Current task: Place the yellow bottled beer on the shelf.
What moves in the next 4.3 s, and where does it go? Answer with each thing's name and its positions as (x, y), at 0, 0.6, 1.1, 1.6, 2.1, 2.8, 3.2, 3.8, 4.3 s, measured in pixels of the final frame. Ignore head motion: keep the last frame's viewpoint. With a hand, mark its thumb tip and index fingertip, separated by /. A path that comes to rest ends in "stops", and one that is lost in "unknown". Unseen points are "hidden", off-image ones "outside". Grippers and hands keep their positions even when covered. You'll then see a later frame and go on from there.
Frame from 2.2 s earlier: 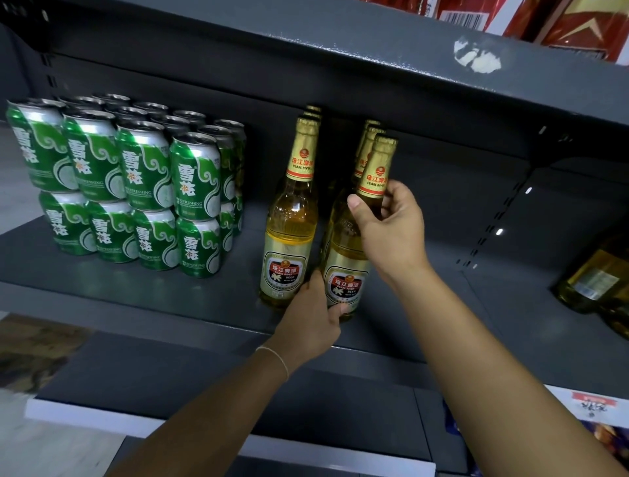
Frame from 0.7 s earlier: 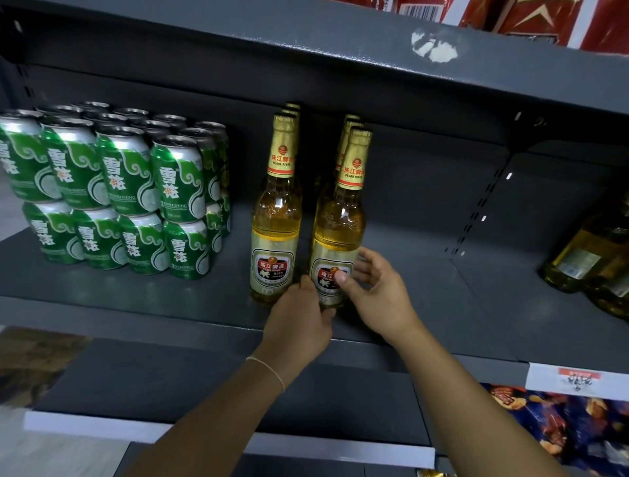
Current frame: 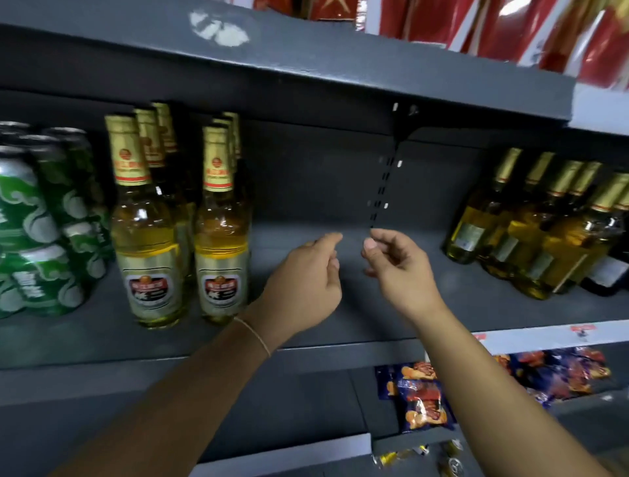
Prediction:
yellow beer bottle with gold foil neck: (565, 248) (565, 248) (565, 244) (567, 248) (491, 243) (372, 229) (329, 220) (294, 206) (286, 202)
left hand: (334, 258)/(341, 228) (506, 229)/(499, 208) (548, 232)/(544, 211) (514, 243)/(510, 222) (489, 258)/(481, 234) (396, 267)/(366, 241) (346, 257)/(321, 237) (302, 259)/(284, 244) (292, 267)/(269, 238)
right hand: (366, 244)/(367, 235) (544, 219)/(550, 211) (579, 213)/(614, 203) (577, 209)/(583, 211) (500, 198)/(506, 202) (366, 184)/(383, 184) (324, 221)/(329, 188) (281, 199)/(293, 173) (269, 196)/(285, 169)

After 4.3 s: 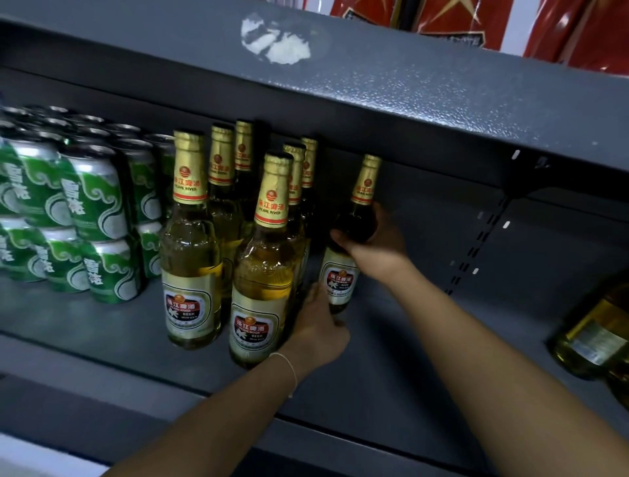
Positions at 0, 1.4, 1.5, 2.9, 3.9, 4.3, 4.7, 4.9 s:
yellow beer bottle with gold foil neck: outside outside outside outside (542, 345) (445, 324) (378, 305) (365, 298)
left hand: (337, 317)/(321, 276) (387, 300)/(375, 265) (409, 293)/(399, 259) outside (601, 416)/(542, 344) (476, 386)/(432, 332) (398, 362)/(374, 307) (382, 351)/(361, 301)
right hand: (330, 233)/(356, 205) (402, 234)/(417, 226) (437, 237)/(448, 231) outside (551, 278)/(579, 294) (447, 254)/(479, 269) (378, 274)/(390, 261) (362, 262)/(370, 250)

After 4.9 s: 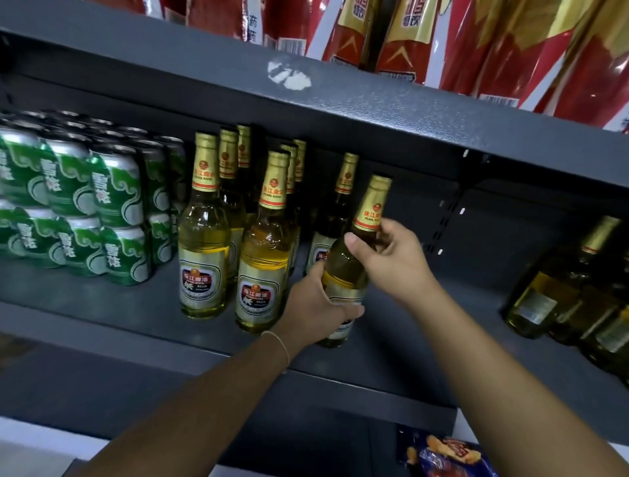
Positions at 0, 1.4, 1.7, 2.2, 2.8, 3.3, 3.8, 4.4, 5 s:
yellow beer bottle with gold foil neck: (349, 269) (328, 246) (328, 246) (327, 246) (332, 235) stops
yellow beer bottle with gold foil neck: (552, 285) (552, 285) (552, 285) (552, 285) (552, 285) (552, 285) (552, 280) (539, 286) (456, 282)
left hand: (363, 309)/(346, 271) (332, 325)/(313, 277) (332, 324)/(312, 277) (337, 324)/(328, 285) (424, 272)/(421, 251) (533, 263)/(521, 255) (542, 265)/(530, 252) (521, 290)/(504, 270) (513, 326)/(467, 281)
right hand: (346, 237)/(352, 228) (323, 214)/(340, 210) (322, 214)/(342, 208) (329, 219)/(343, 220) (468, 249)/(465, 253) (582, 264)/(578, 263) (579, 257)/(579, 251) (545, 255)/(568, 257) (465, 237)/(485, 233)

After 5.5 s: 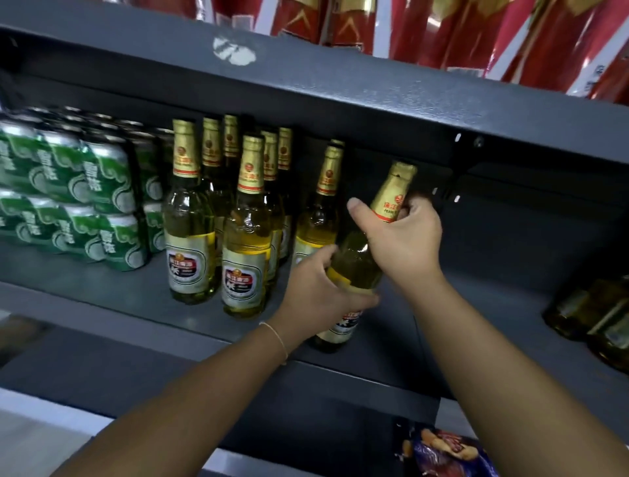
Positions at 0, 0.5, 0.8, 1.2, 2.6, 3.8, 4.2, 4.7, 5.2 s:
yellow beer bottle with gold foil neck: (358, 264) (316, 259) (311, 258) (312, 255) (311, 250) (308, 254) stops
left hand: (380, 298)/(358, 262) (333, 295)/(320, 259) (328, 290)/(312, 259) (303, 317)/(295, 293) (306, 315)/(282, 280) (346, 286)/(351, 256) (470, 276)/(475, 246) outside outside
right hand: (351, 198)/(382, 211) (310, 222)/(323, 202) (300, 219)/(311, 196) (302, 215)/(311, 193) (301, 218)/(314, 200) (383, 229)/(390, 221) (520, 255)/(522, 245) outside outside

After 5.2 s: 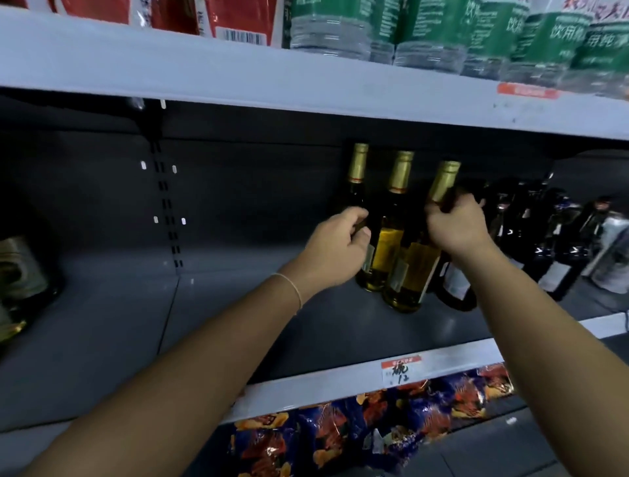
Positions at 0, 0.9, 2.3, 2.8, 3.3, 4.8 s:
yellow beer bottle with gold foil neck: (421, 246) (347, 257) (102, 248) (107, 231) (104, 227) (87, 224)
left hand: (366, 227)/(367, 208) (344, 292)/(342, 253) (79, 286)/(61, 254) (93, 301)/(83, 281) (84, 310)/(75, 274) (73, 313)/(79, 273)
right hand: (430, 203)/(441, 197) (326, 202)/(354, 191) (29, 266)/(55, 226) (34, 233)/(72, 200) (36, 231)/(85, 196) (69, 230)/(113, 216)

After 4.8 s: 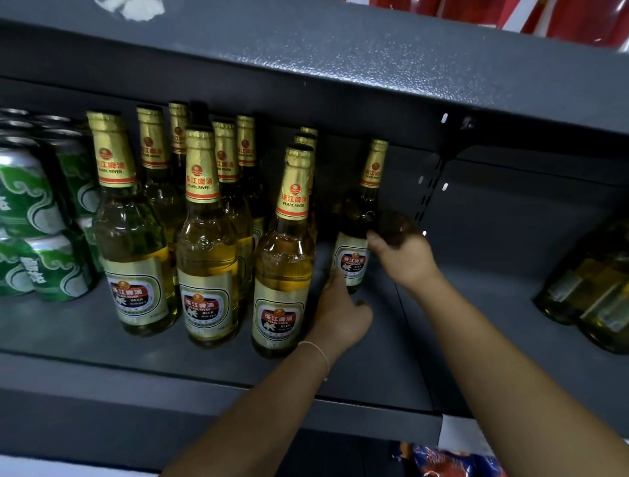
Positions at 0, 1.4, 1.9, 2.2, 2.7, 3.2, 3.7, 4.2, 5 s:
yellow beer bottle with gold foil neck: hidden outside outside outside (589, 306) (444, 293) (389, 278) (366, 258) (362, 255)
left hand: (364, 306)/(348, 267) outside outside/(628, 259) outside/(599, 283) (583, 352)/(530, 298) (450, 330)/(416, 291) (400, 315)/(375, 279) (363, 328)/(352, 301) (357, 330)/(332, 278)
right hand: (364, 231)/(381, 222) outside outside outside (551, 239)/(566, 247) (428, 241)/(435, 235) (379, 233)/(383, 221) (358, 217)/(367, 207) (351, 214)/(374, 198)

